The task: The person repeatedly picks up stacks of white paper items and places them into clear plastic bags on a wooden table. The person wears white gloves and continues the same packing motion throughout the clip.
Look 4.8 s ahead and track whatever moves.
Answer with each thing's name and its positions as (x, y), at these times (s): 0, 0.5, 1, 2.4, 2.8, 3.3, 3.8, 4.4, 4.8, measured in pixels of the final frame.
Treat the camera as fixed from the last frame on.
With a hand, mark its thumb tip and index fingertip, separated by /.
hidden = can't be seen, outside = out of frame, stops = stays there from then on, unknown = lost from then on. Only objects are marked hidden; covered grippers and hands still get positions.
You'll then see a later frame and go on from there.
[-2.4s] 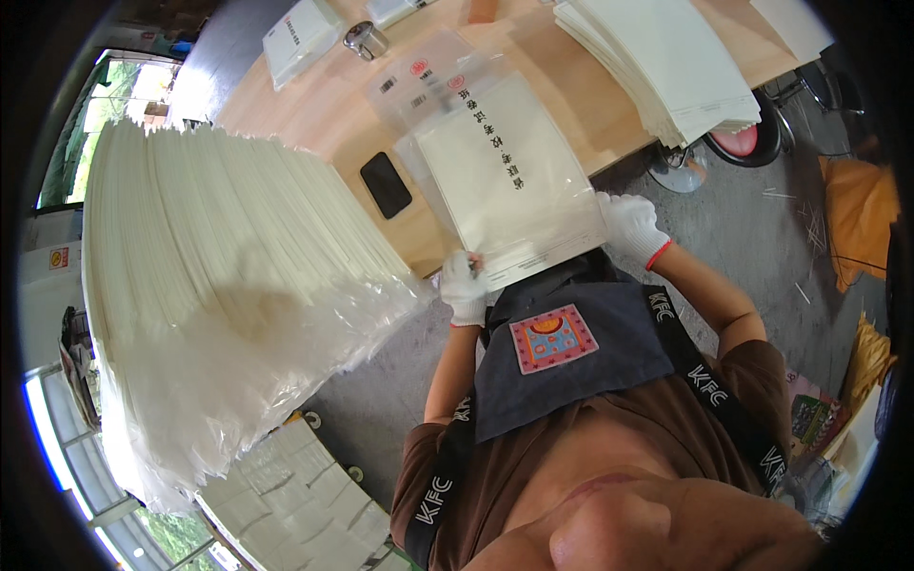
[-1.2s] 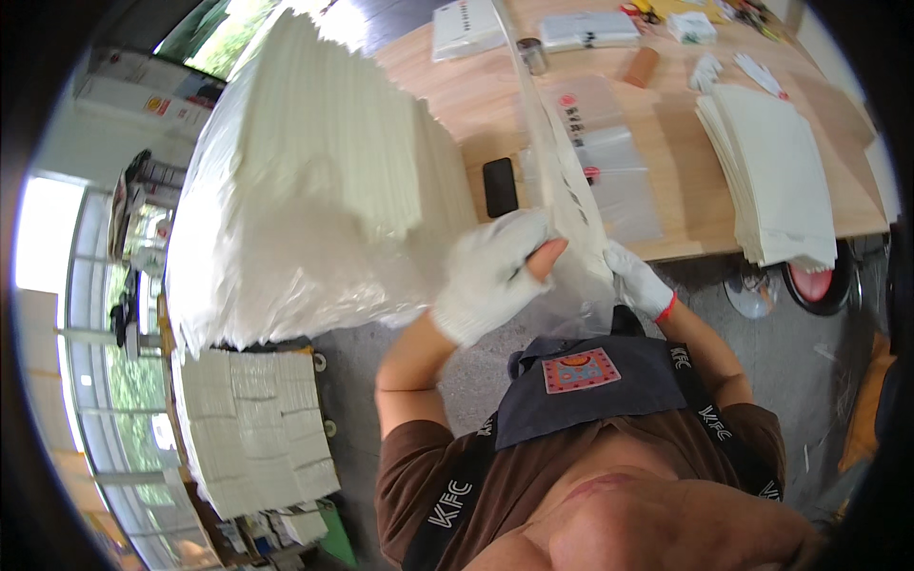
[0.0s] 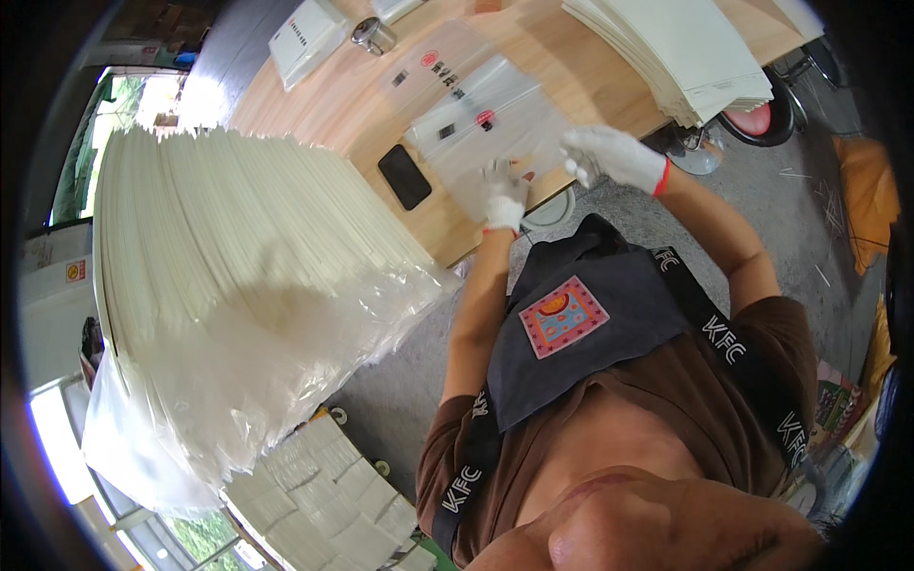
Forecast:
clear printed plastic bag: (488, 136) (496, 131) (502, 131) (465, 134) (491, 142) (449, 145) (477, 115) (514, 161) (516, 173)
white paper envelope: (685, 46) (685, 46) (685, 46) (675, 110) (673, 102) (544, 128) (512, 126) (517, 174) (508, 159)
left hand: (525, 177)/(518, 173) (501, 131)/(501, 136) (486, 101)/(487, 91) (586, 123)/(589, 114) (624, 164)/(610, 117) (557, 176)/(547, 129) (592, 153)/(599, 139) (512, 281)/(506, 289) (513, 294)/(509, 290)
right hand: (566, 137)/(564, 154) (520, 141)/(514, 157) (555, 128)/(557, 132) (692, 146)/(688, 134) (646, 140)/(643, 134) (622, 166)/(625, 155) (557, 173)/(554, 149) (627, 231)/(638, 221) (643, 237)/(649, 235)

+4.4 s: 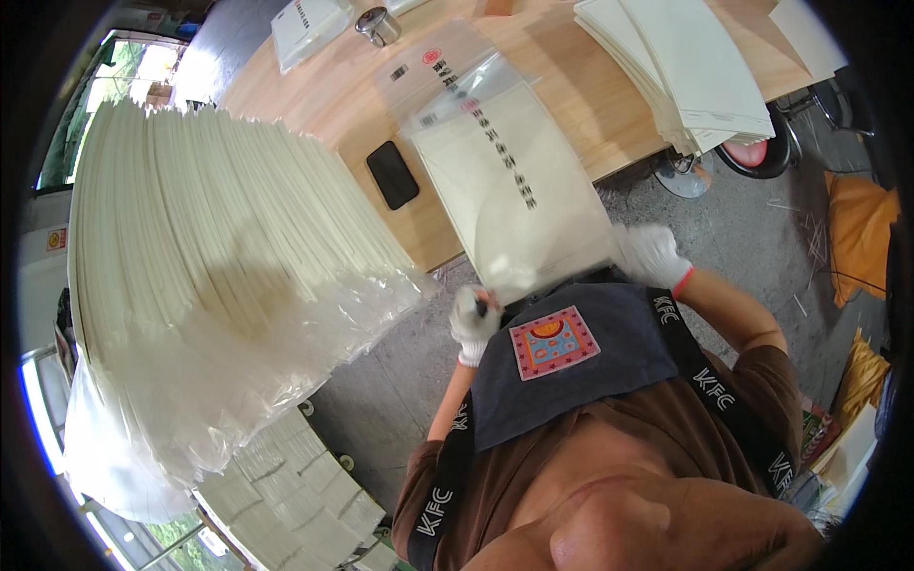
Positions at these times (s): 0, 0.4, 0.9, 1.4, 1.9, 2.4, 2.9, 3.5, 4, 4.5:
clear printed plastic bag: (506, 168) (506, 181) (496, 179) (102, 325) hidden hidden hidden hidden hidden hidden
white paper envelope: (514, 188) (504, 170) (494, 172) (64, 308) hidden hidden hidden hidden hidden hidden
clear printed plastic bag: hidden hidden hidden (521, 150) (521, 150) (496, 143) (494, 138) (524, 128) (471, 127) (514, 127)
white paper envelope: (693, 64) (693, 64) (693, 64) (693, 64) (693, 64) (693, 64) (693, 64) (693, 64) (724, 73) (713, 113)
left hand: (493, 291)/(486, 298) (492, 303)/(489, 299) (473, 259)/(472, 261) unknown
right hand: (614, 251)/(625, 242) (629, 258)/(635, 256) (571, 217)/(561, 218) (208, 48)/(201, 86) (178, 151)/(242, 170) (578, 175)/(574, 194) (499, 134)/(495, 144) (548, 175)/(540, 175) (659, 130)/(670, 112) (649, 165)/(657, 153)

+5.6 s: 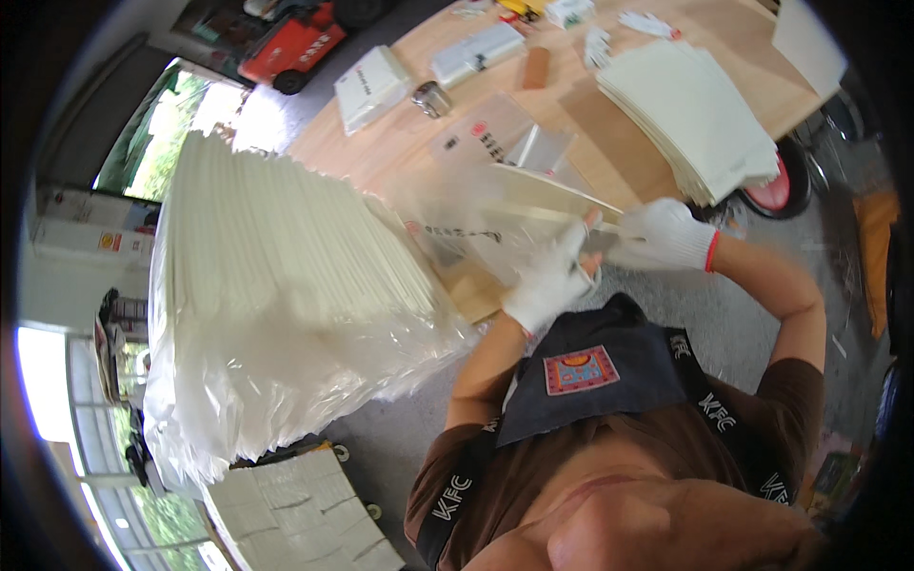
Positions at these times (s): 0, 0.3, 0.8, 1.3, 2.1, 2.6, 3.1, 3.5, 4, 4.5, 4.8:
clear printed plastic bag: (478, 226) (507, 202) (517, 193) (540, 218) (542, 238) (537, 237) (222, 307) (189, 317) hidden hidden hidden
white paper envelope: (550, 203) (578, 219) (552, 230) (554, 249) (542, 229) (536, 227) (186, 289) (185, 290) hidden hidden hidden
left hand: (586, 260)/(580, 213) (576, 267)/(584, 248) (583, 251)/(587, 237) (520, 308)/(515, 309) (521, 355)/(518, 351) (515, 291)/(514, 292) (134, 471)/(145, 452) (202, 464)/(194, 461) (568, 246)/(561, 233) (553, 241)/(545, 238) (542, 225)/(539, 229)
right hand: (634, 243)/(639, 236) (602, 224)/(591, 210) (602, 256)/(597, 233) (638, 275)/(644, 272) (621, 266)/(617, 274) (630, 259)/(622, 268) (309, 143)/(307, 156) (186, 221)/(212, 238) (593, 195)/(597, 215) (625, 263)/(623, 279) (593, 253)/(591, 267)

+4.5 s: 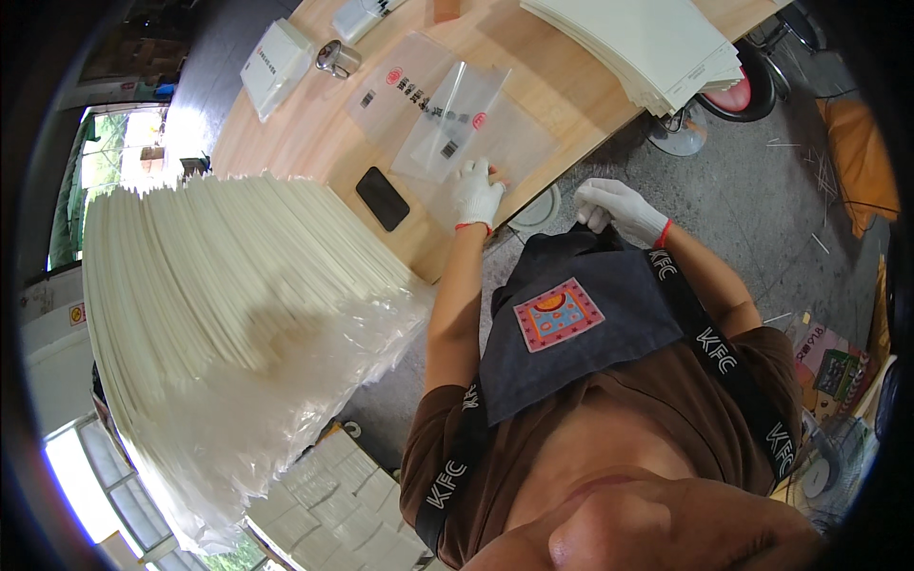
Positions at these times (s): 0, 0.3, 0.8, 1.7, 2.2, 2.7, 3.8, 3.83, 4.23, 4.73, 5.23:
clear printed plastic bag: (478, 140) (470, 142) (469, 148) (467, 100) (463, 77) (461, 102) (446, 133) (446, 135) (455, 125) (484, 148) (496, 167)
white paper envelope: (650, 36) (650, 36) (650, 36) (650, 36) (671, 17) (637, 103) (561, 158) (550, 155) (501, 164) (494, 185) (481, 153)
left hand: (500, 177)/(491, 174) (484, 161)/(482, 166) (414, 120)/(411, 111) (525, 174)/(516, 154) (509, 114)/(505, 104) (558, 126)/(560, 115) (554, 211)/(560, 183) (560, 218)/(571, 195) (542, 158)/(547, 143) (471, 250)/(467, 248) (500, 287)/(495, 288)
right hand: (583, 189)/(584, 206) (546, 184)/(547, 198) (529, 146)/(542, 145) (534, 158)/(520, 137) (678, 103)/(673, 83) (665, 126)/(656, 114) (565, 133)/(562, 120) (561, 129)/(557, 115) (538, 185)/(536, 159) (598, 181)/(606, 177) (623, 223)/(636, 227)

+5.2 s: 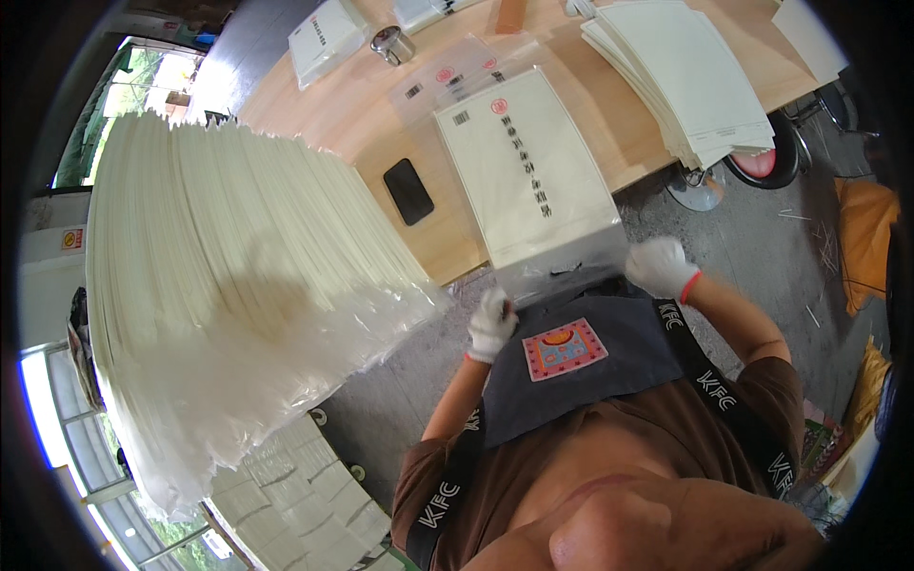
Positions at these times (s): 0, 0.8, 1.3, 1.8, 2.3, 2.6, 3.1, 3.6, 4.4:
clear printed plastic bag: (531, 186) (254, 261) (113, 324) hidden hidden hidden hidden hidden hidden
white paper envelope: (528, 168) (233, 219) (111, 287) hidden hidden hidden hidden hidden hidden
clear printed plastic bag: hidden (530, 128) (530, 128) (530, 128) (540, 122) (544, 138) (601, 167) (558, 132) (567, 175)
white paper envelope: (688, 74) (688, 74) (688, 74) (688, 74) (688, 74) (688, 74) (688, 74) (714, 86) (660, 154)
left hand: (505, 304)/(501, 304) (176, 459)/(152, 440) (182, 478)/(168, 474) (557, 202)/(551, 186) (549, 158)/(543, 165) (474, 110)/(471, 107) (635, 251)/(657, 242) (599, 163)/(601, 152) (630, 239)/(615, 172)
right hand: (637, 264)/(647, 269) (434, 141)/(400, 153) (85, 294)/(147, 296) (567, 130)/(565, 157) (561, 166)/(552, 175) (593, 174)/(603, 184) (570, 214)/(570, 200) (693, 148)/(699, 133) (636, 189)/(642, 170)

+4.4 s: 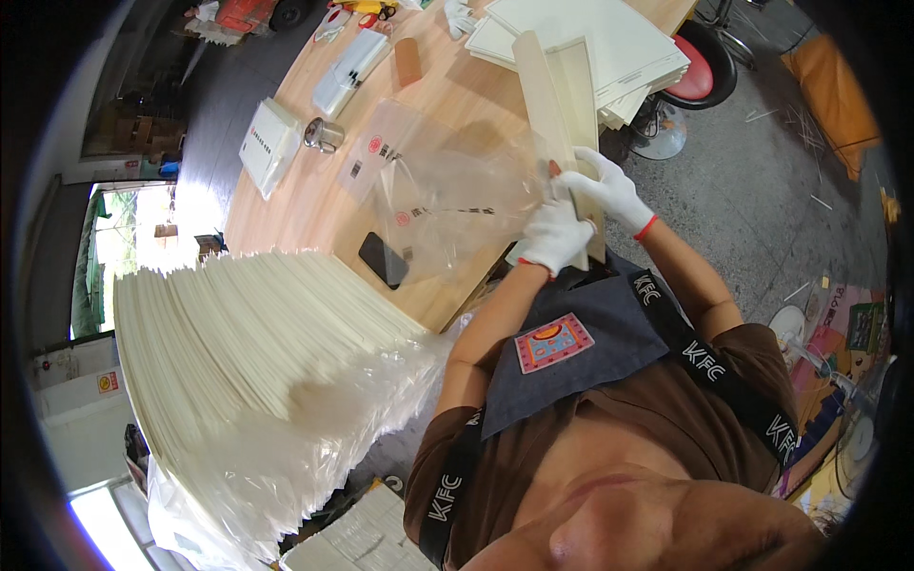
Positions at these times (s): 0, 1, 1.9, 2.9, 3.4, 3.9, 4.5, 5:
clear printed plastic bag: (464, 207) (361, 228) (469, 247) (372, 257) (135, 444) hidden hidden hidden
white paper envelope: (564, 136) (455, 200) (476, 238) (385, 231) (119, 434) hidden hidden hidden
clear printed plastic bag: hidden hidden (383, 160) (383, 160) (383, 160) (403, 171) (427, 184) (437, 183)
left hand: (586, 224)/(547, 168) (518, 217)/(527, 204) (500, 336)/(496, 345) (465, 294)/(455, 298) (162, 561)/(167, 548) (472, 370)/(474, 365) (460, 209)/(461, 215) (399, 190)/(397, 180)
right hand: (570, 175)/(572, 153) (492, 187)/(487, 179) (612, 265)/(621, 255) (509, 222)/(492, 231) (120, 384)/(147, 374) (433, 168)/(444, 189) (544, 222)/(544, 235) (502, 193)/(514, 196)

